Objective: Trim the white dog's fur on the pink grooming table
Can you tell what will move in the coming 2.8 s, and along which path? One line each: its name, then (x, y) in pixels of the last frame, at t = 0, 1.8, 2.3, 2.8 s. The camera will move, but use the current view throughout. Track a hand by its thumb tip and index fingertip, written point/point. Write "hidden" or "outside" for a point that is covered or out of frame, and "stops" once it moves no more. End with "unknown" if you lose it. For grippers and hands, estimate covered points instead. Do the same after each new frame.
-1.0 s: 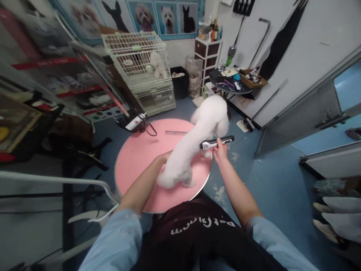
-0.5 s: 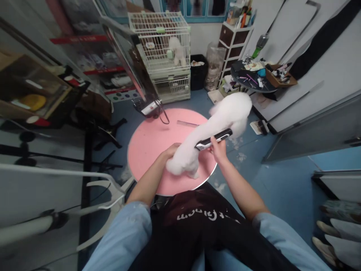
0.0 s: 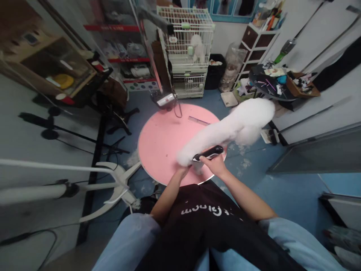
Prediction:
black and silver hair clipper: (208, 154) (191, 175) (194, 184) (189, 171)
left hand: (193, 155)/(192, 150) (195, 142)/(201, 144) unknown
right hand: (200, 153)/(205, 151) (185, 176)/(190, 170) (186, 181)/(188, 175) (185, 174)/(187, 169)

